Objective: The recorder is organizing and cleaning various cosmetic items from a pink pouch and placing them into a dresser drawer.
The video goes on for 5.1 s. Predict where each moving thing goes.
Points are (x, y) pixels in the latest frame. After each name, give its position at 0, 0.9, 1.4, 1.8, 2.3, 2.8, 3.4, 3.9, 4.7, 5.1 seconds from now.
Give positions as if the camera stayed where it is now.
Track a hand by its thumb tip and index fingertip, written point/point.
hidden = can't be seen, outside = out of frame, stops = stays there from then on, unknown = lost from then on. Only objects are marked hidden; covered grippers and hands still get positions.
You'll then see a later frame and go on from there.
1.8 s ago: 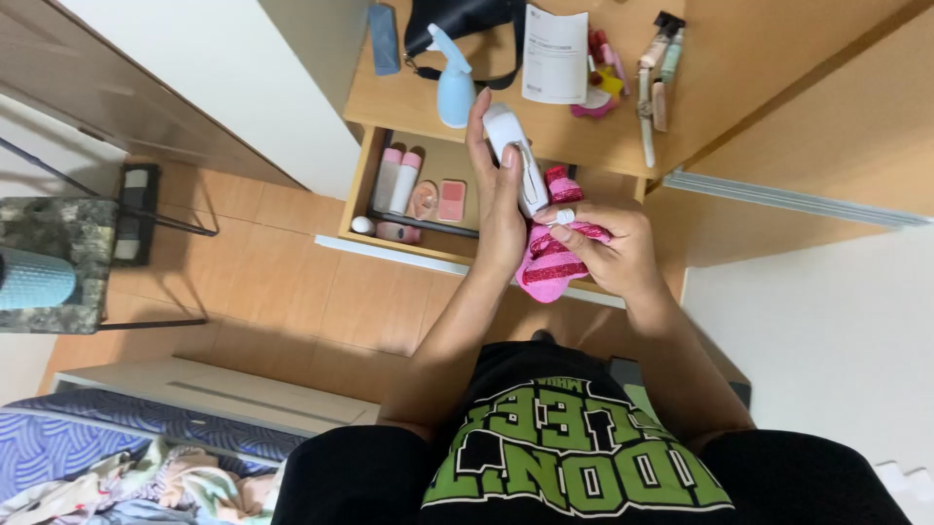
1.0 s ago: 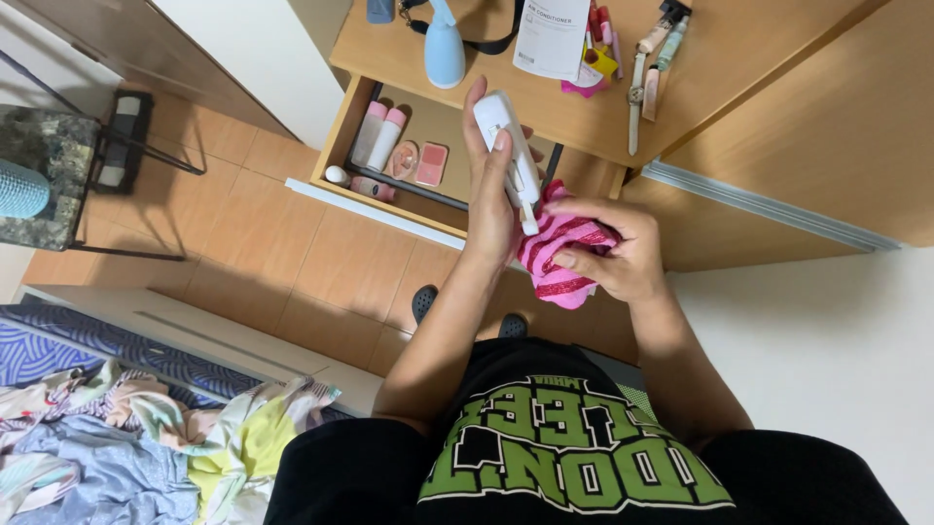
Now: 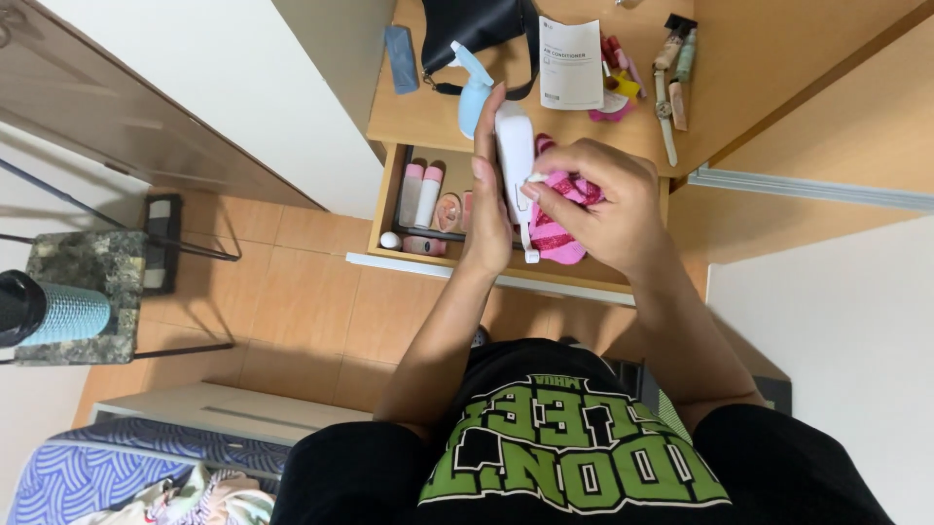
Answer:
white power bank: (515, 160) (505, 141) (584, 136) (602, 141) (591, 136) (555, 136) (535, 138) (556, 134) (576, 128) (577, 127)
pink striped cloth: (559, 211) (561, 229) (645, 228) (673, 253) (650, 252) (600, 240) (608, 250) (628, 259) (617, 212) (614, 207)
left hand: (475, 159)/(494, 91) (503, 142)/(465, 85) (596, 146)/(547, 86) (608, 139)/(564, 85) (597, 146)/(549, 88) (568, 150)/(516, 81) (535, 134)/(496, 77) (579, 159)/(514, 90) (572, 138)/(538, 72) (585, 143)/(542, 70)
right hand: (527, 191)/(534, 163) (547, 209)/(552, 182) (605, 211)/(615, 171) (642, 204)/(643, 193) (617, 196)/(625, 194) (574, 195)/(598, 190) (584, 233)/(577, 210) (603, 169)/(591, 195) (586, 181)/(601, 160) (585, 175)/(608, 162)

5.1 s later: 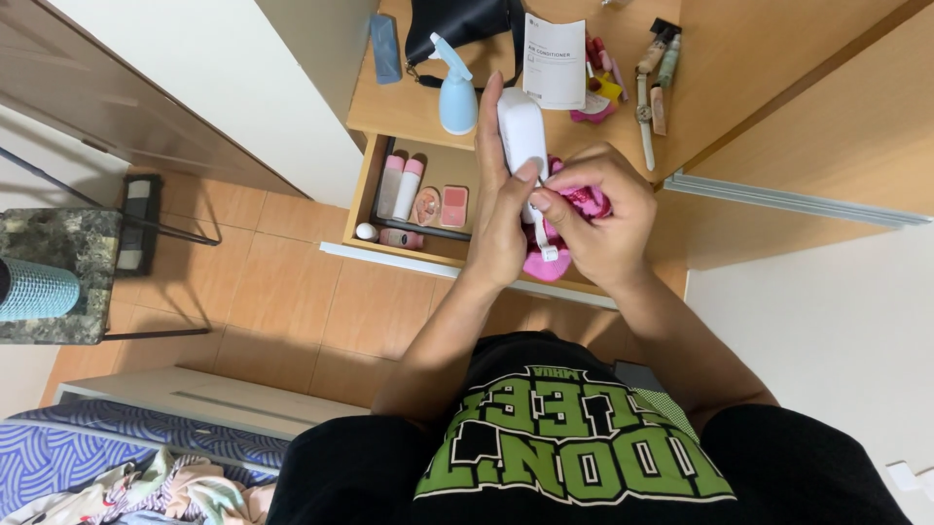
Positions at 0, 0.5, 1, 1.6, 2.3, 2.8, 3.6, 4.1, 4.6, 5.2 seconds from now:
white power bank: (524, 146) (539, 149) (548, 147) (557, 131) (556, 136) (547, 148) (537, 148) (548, 165) (546, 160) (551, 171)
pink striped cloth: (562, 226) (574, 248) (587, 243) (582, 228) (595, 241) (577, 252) (575, 256) (593, 264) (588, 259) (597, 260)
left hand: (529, 164)/(492, 85) (550, 166)/(508, 84) (555, 165)/(522, 87) (567, 154)/(531, 70) (549, 156)/(528, 83) (539, 201)/(521, 95) (527, 173)/(503, 97) (558, 218)/(518, 102) (560, 220)/(510, 113) (551, 246)/(514, 119)
right hand: (534, 193)/(557, 181) (559, 199)/(576, 163) (557, 202)/(575, 164) (565, 188)/(583, 151) (560, 198)/(572, 188) (550, 202)/(575, 172) (551, 209)/(561, 192) (562, 213)/(581, 189) (566, 202)/(582, 184) (565, 214)/(579, 192)

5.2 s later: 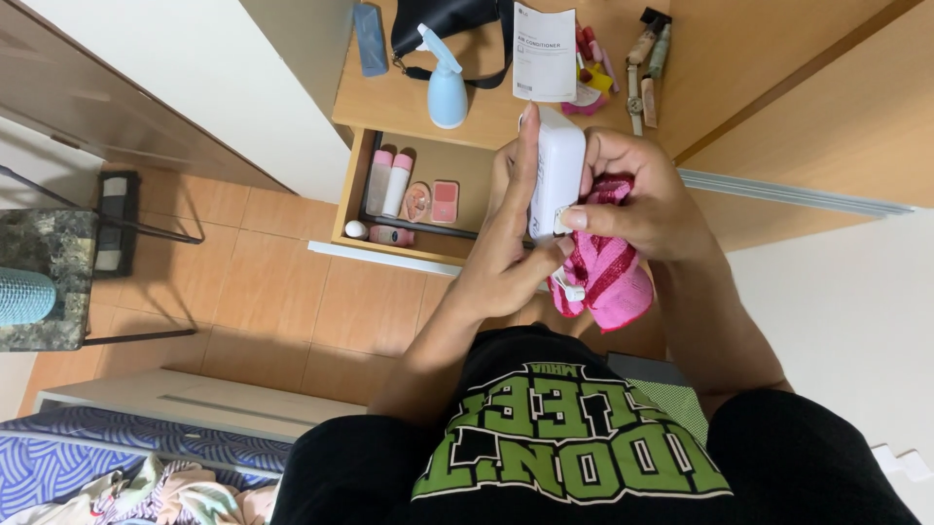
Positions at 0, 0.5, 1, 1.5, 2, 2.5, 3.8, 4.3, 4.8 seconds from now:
white power bank: (556, 172) (513, 148) (467, 147) (477, 143) (436, 142) (454, 164) (588, 178) (511, 172) (469, 157)
pink striped cloth: (603, 262) (566, 238) (600, 167) (525, 167) (525, 230) (467, 215) (650, 147) (575, 187) (515, 168)
left hand: (556, 248)/(520, 119) (515, 168)/(479, 98) (475, 155)/(412, 88) (479, 141)/(430, 102) (408, 127)/(388, 97) (417, 162)/(454, 107) (589, 195)/(577, 165) (525, 193)/(499, 157) (403, 131)/(477, 90)
right hand: (571, 216)/(585, 193) (534, 198)/(552, 185) (670, 110)/(633, 111) (589, 177)/(500, 144) (617, 233)/(586, 241) (466, 213)/(474, 153) (746, 67)/(689, 98) (578, 151)/(578, 129) (482, 201)/(481, 175)

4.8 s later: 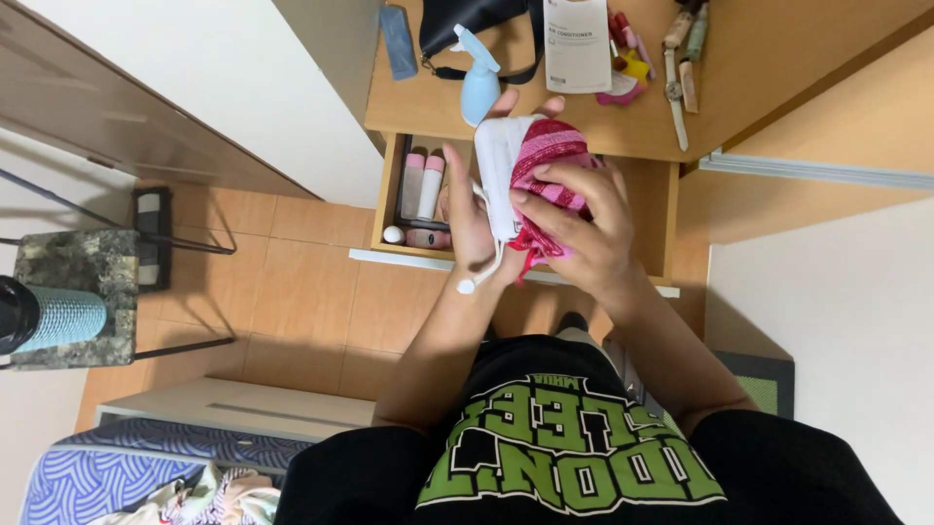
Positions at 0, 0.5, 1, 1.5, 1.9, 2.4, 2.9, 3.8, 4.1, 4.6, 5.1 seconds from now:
white power bank: (504, 172) (507, 184) (539, 208) (606, 167) (613, 210) (507, 185) (479, 181) (461, 146) (451, 142) (438, 149) (438, 149)
pink striped cloth: (552, 182) (560, 241) (577, 185) (616, 224) (623, 189) (546, 250) (545, 194) (505, 195) (493, 189) (510, 207) (516, 208)
left hand: (437, 150)/(510, 103) (447, 154)/(506, 104) (460, 183)/(546, 136) (530, 180)/(585, 133) (635, 201)/(602, 162) (515, 179)/(497, 183) (477, 190)/(476, 200) (451, 183)/(447, 178) (464, 190)/(452, 185) (469, 203)/(459, 196) (497, 208)/(497, 198)
right hand: (516, 215)/(518, 192) (565, 225)/(588, 157) (585, 181)/(563, 109) (623, 223)/(590, 161) (598, 143)/(577, 155) (537, 191)/(527, 203) (482, 207)/(487, 171) (472, 155)/(485, 150) (460, 156)/(480, 151) (481, 184)/(486, 192) (511, 191)/(502, 172)

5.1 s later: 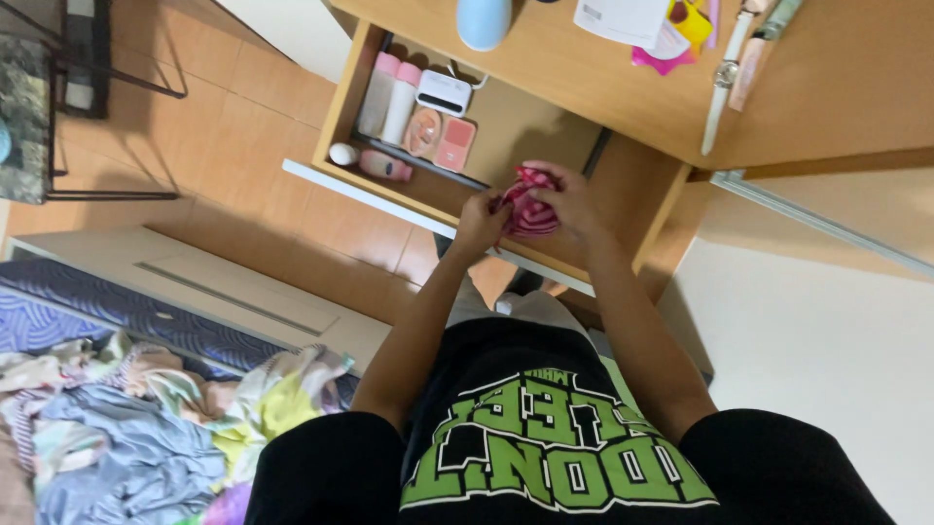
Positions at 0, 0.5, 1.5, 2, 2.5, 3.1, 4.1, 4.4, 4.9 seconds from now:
pink striped cloth: (531, 204) (650, 219) (615, 264) (616, 206) (558, 169) (589, 134) (665, 262) (718, 234) (686, 208)
left hand: (510, 204)/(512, 190) (626, 207)/(636, 208) (615, 258)/(621, 234) (586, 211)/(583, 170) (466, 172)/(475, 178) (443, 144)/(477, 136) (682, 263)/(682, 248) (700, 266)/(724, 253) (704, 257)/(717, 238)
right hand: (531, 191)/(526, 165) (687, 236)/(689, 219) (700, 254)/(647, 245) (732, 210)/(671, 184) (677, 184)/(673, 202) (754, 222)/(730, 206) (665, 294)/(689, 258) (720, 274)/(689, 260) (713, 217)/(693, 202)

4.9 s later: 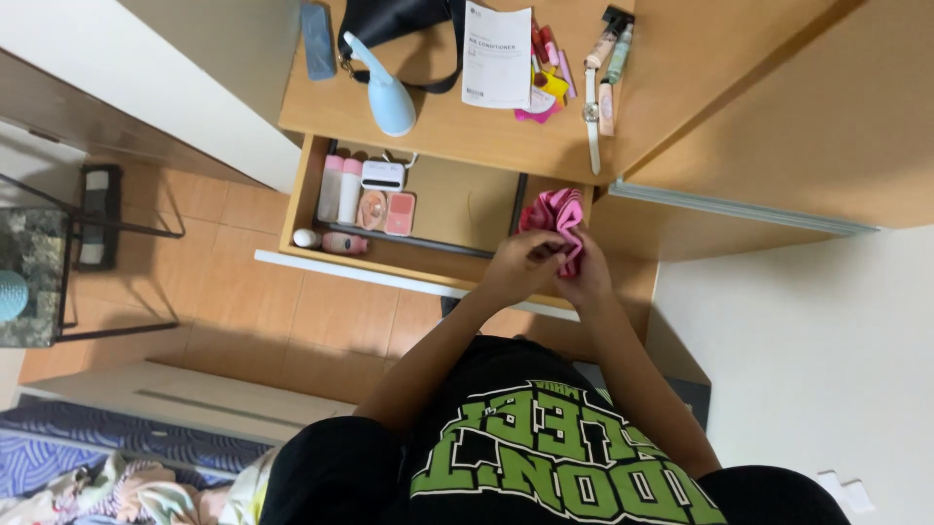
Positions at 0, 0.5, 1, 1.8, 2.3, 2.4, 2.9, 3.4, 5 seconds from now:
pink striped cloth: (556, 226) (518, 185) (541, 91) (536, 106) (497, 98) (487, 118) (526, 179) (577, 156) (398, 119)
light blue spray bottle: (388, 96) (388, 96) (375, 100) (366, 100) stops
beige foundation bottle with black cap: (603, 47) (603, 47) (603, 47) (603, 47) (603, 47) (603, 47) (565, 53) (562, 78) hidden
left hand: (558, 257)/(564, 240) (399, 86)/(317, 54) (376, 80)/(343, 45) (351, 131)/(308, 104) (473, 126)/(464, 112) (495, 121)/(502, 126) (567, 51)/(554, 50) (553, 86)/(560, 81) (363, 92)/(409, 99)
right hand: (579, 229)/(561, 220) (541, 176)/(526, 169) (545, 98)/(571, 97) (536, 142)/(549, 116) (493, 128)/(513, 103) (486, 143)/(499, 112) (526, 185)/(540, 170) (574, 164)/(571, 164) unknown

